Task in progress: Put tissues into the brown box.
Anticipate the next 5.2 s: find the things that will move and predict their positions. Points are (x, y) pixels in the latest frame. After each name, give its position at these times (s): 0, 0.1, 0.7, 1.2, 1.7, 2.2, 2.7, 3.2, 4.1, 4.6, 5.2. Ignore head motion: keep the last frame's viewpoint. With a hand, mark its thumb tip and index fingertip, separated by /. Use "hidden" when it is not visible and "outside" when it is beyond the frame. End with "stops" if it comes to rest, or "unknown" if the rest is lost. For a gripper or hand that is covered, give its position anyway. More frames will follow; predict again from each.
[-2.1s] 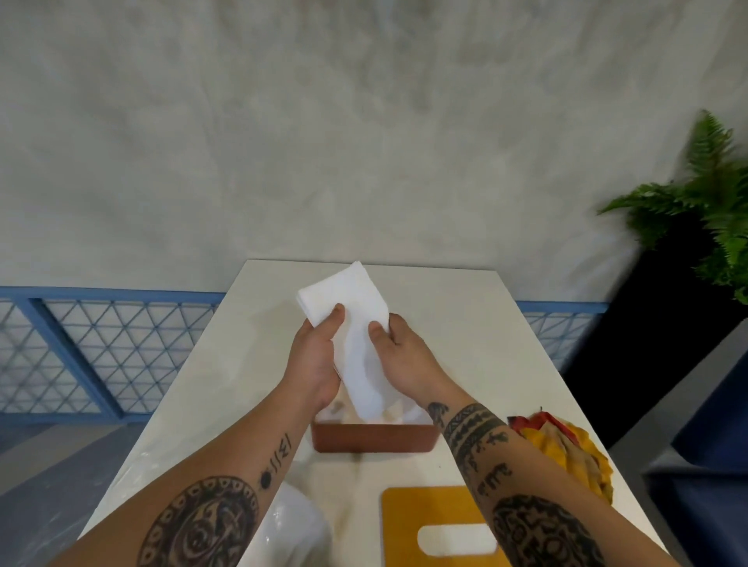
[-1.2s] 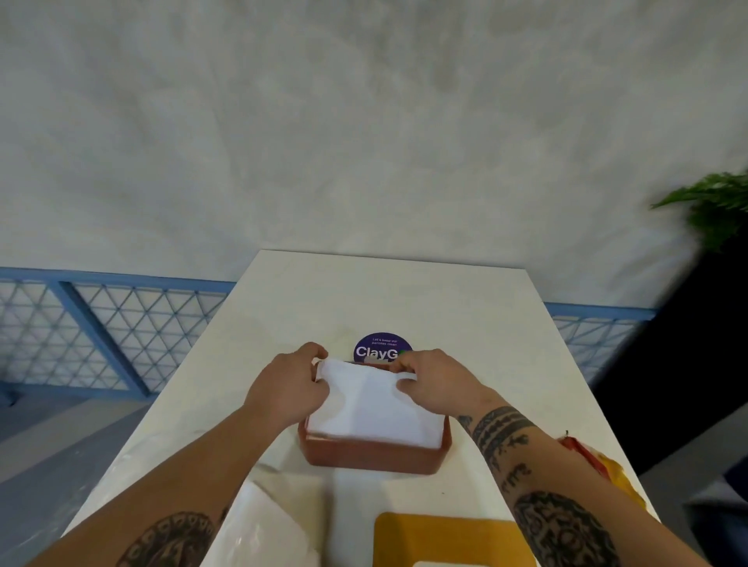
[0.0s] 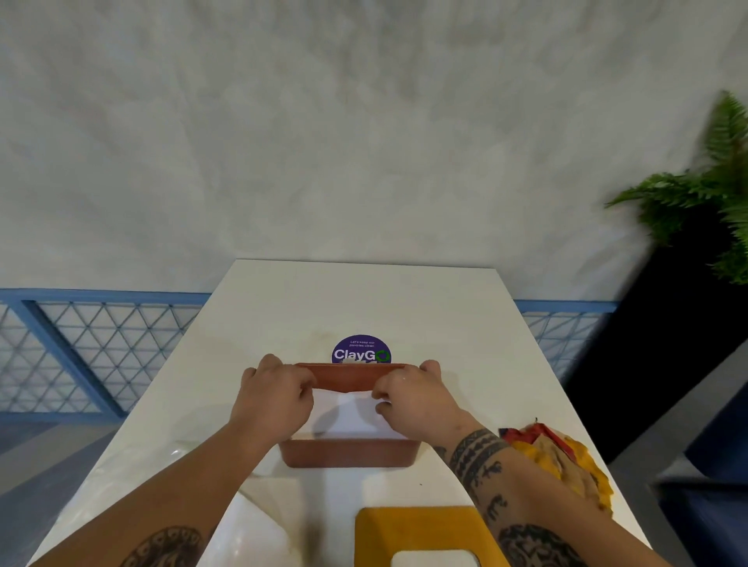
stack of white tissues: (348, 415) (343, 416) (313, 450) stops
stack of white tissues: hidden hidden hidden (225, 559) (221, 554) outside (215, 484) (211, 486) (181, 505) (179, 506) (238, 451)
left hand: (301, 384)/(312, 380) (294, 379)/(306, 372) (242, 518)/(237, 475) (198, 521)/(216, 472) (181, 515)/(204, 468) (235, 523)/(240, 449) (219, 438)/(230, 420) (216, 431)/(212, 417) (177, 481)/(171, 438) (143, 523)/(149, 467) (189, 434)/(193, 411)
right hand: (382, 399)/(376, 393) (377, 393)/(369, 390) (252, 503)/(267, 487) (253, 534)/(272, 520) (262, 502)/(281, 482) (249, 488)/(239, 481) (286, 395)/(275, 401) (242, 402)/(278, 377) (238, 500)/(215, 469) (240, 499)/(253, 475) (309, 437)/(316, 415)

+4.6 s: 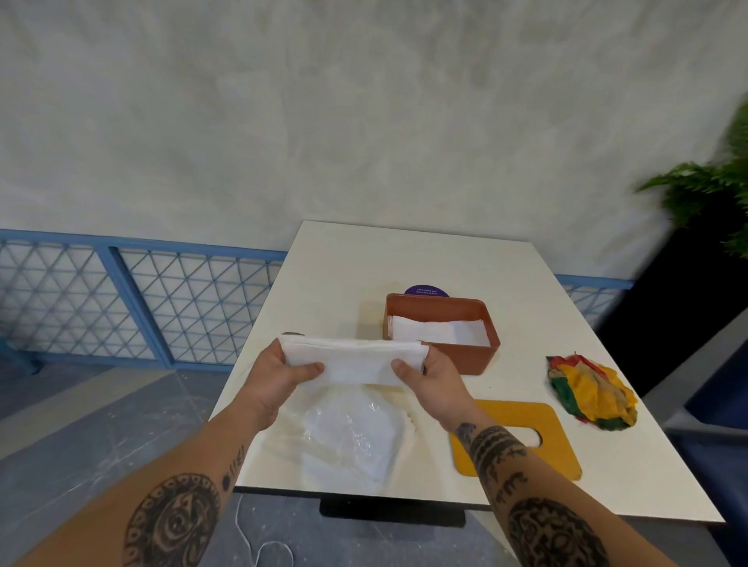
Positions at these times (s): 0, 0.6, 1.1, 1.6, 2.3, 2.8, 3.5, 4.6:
stack of white tissues: (353, 360) (388, 330) (452, 295) (457, 308) (449, 322) (447, 324) stops
left hand: (325, 372)/(313, 344) (341, 323)/(339, 309) (405, 287)/(395, 273) (407, 300)/(412, 278) (397, 314)/(403, 304) (392, 319)/(396, 317) (383, 381)/(369, 361) (341, 396)/(347, 370)
right hand: (392, 361)/(394, 349) (435, 326)/(436, 314) (492, 293)/(496, 282) (489, 305)/(487, 296) (470, 327)/(469, 303) (474, 326)/(471, 324) (395, 379)/(396, 374) (388, 399)/(394, 402)

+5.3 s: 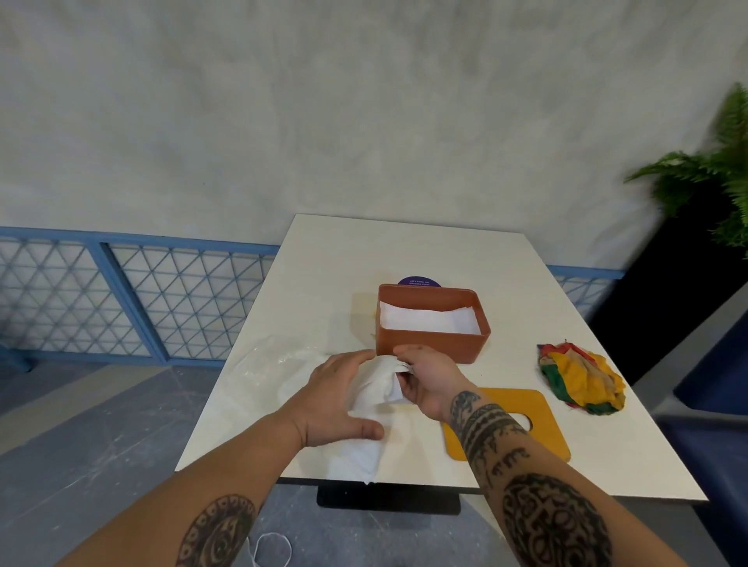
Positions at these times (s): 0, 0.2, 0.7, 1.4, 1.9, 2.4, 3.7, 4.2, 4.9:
stack of white tissues: (374, 392) (370, 384) (379, 341) (397, 296) (436, 267) (433, 292) (431, 317) stops
left hand: (386, 430)/(375, 353) (375, 389)/(375, 356) (376, 313)/(370, 305) (390, 278)/(389, 268) (407, 251)/(395, 241) (390, 271)/(384, 270) (410, 308)/(404, 300) (372, 338)/(370, 340) (350, 384)/(352, 363)
right hand: (397, 356)/(392, 353) (386, 355)/(380, 358) (407, 312)/(402, 307) (411, 308)/(418, 294) (466, 271)/(467, 261) (464, 272)/(460, 268) (455, 324)/(453, 312) (406, 320)/(401, 319) (380, 392)/(385, 394)

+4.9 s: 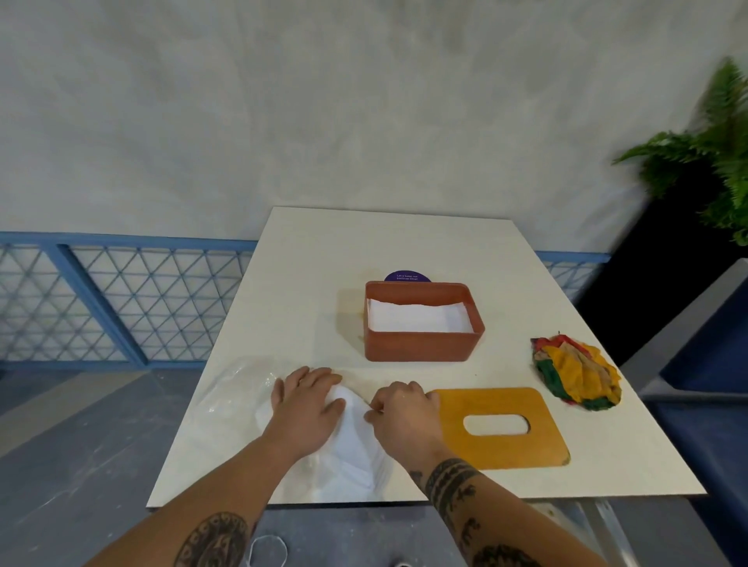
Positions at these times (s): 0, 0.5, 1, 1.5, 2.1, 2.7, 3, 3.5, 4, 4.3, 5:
stack of white tissues: (351, 435) (361, 412) (357, 428) (374, 394) (374, 327) (416, 261) (443, 266) (440, 268) (441, 303) stops
left hand: (338, 394)/(339, 371) (336, 381)/(335, 364) (326, 388)/(330, 364) (344, 387)/(346, 363) (362, 311)/(365, 306) (401, 250)/(395, 245) (408, 247)/(391, 237) (380, 269)/(371, 258) (380, 306)/(372, 285) (381, 311)/(390, 286) (387, 293)/(391, 291)
right hand: (370, 403)/(376, 404) (390, 377)/(393, 381) (389, 409)/(385, 413) (405, 369)/(400, 357) (429, 281)/(414, 288) (429, 271)/(434, 262) (451, 264)/(442, 255) (460, 263)/(457, 257) (457, 296)/(445, 288) (450, 307)/(441, 288) (457, 302)/(449, 296)

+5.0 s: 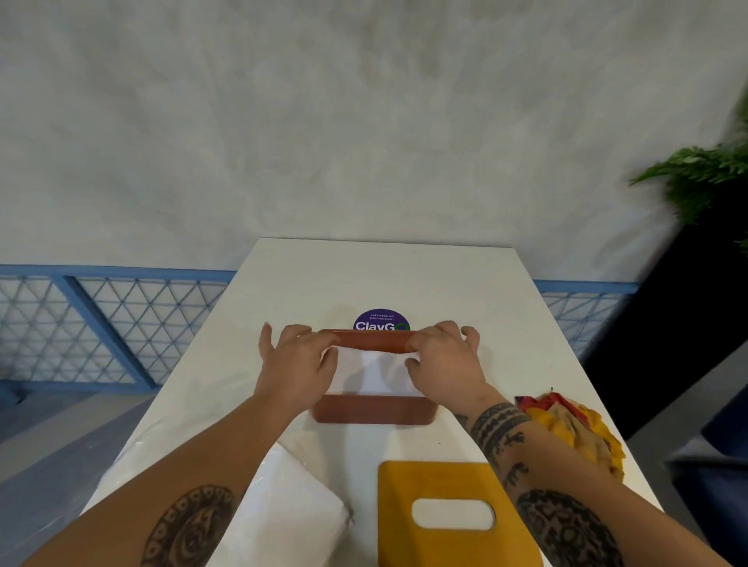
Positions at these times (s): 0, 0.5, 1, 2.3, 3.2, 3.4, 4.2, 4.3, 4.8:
stack of white tissues: (372, 372) (364, 385) stops
stack of white tissues: hidden hidden (284, 518) (280, 503) (277, 435) (276, 418) (353, 314) (365, 300) (376, 339)
left hand: (329, 347)/(338, 343) (285, 480)/(284, 422) (268, 493)/(263, 432) (265, 553)/(261, 518) (241, 390)/(247, 401) (230, 363)/(247, 373) (312, 290)/(318, 281) (326, 280)/(330, 272) (328, 327)/(324, 304)
right hand: (413, 357)/(407, 348) (307, 456)/(323, 445) (313, 493)/(327, 484) (301, 440)/(309, 463) (294, 422)/(301, 415) (293, 404)/(298, 402) (393, 328)/(399, 323) (408, 313)/(413, 309) (427, 317)/(418, 308)

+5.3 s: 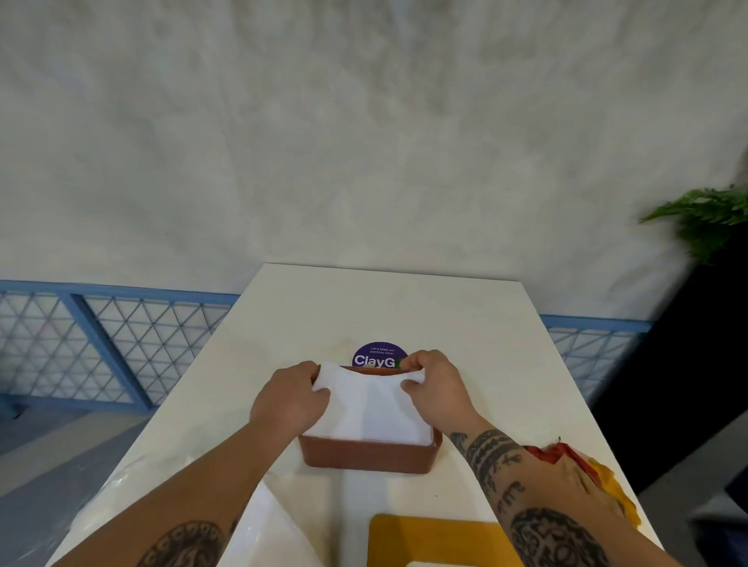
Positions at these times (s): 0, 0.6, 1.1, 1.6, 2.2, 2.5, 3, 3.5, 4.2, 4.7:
stack of white tissues: (370, 406) (369, 415) (369, 416) (349, 437) (349, 437) (349, 437) (349, 437) (349, 437) (349, 437) hidden
stack of white tissues: hidden hidden hidden hidden outside outside outside (279, 513) (276, 466) (315, 402)
left hand: (320, 387)/(317, 385) (328, 398)/(332, 378) (334, 385)/(335, 394) (282, 449)/(283, 440) outside/(263, 497) outside/(257, 488) outside/(264, 488) (256, 516)/(275, 504) (258, 413)/(279, 412) (296, 369)/(305, 360)
right hand: (409, 380)/(401, 368) (399, 399)/(397, 386) (399, 400)/(399, 397) (307, 450)/(311, 434) (287, 564)/(307, 549) (290, 551)/(306, 557) (293, 522)/(305, 522) (339, 457)/(317, 480) (290, 446)/(296, 434) (335, 428)/(351, 414)

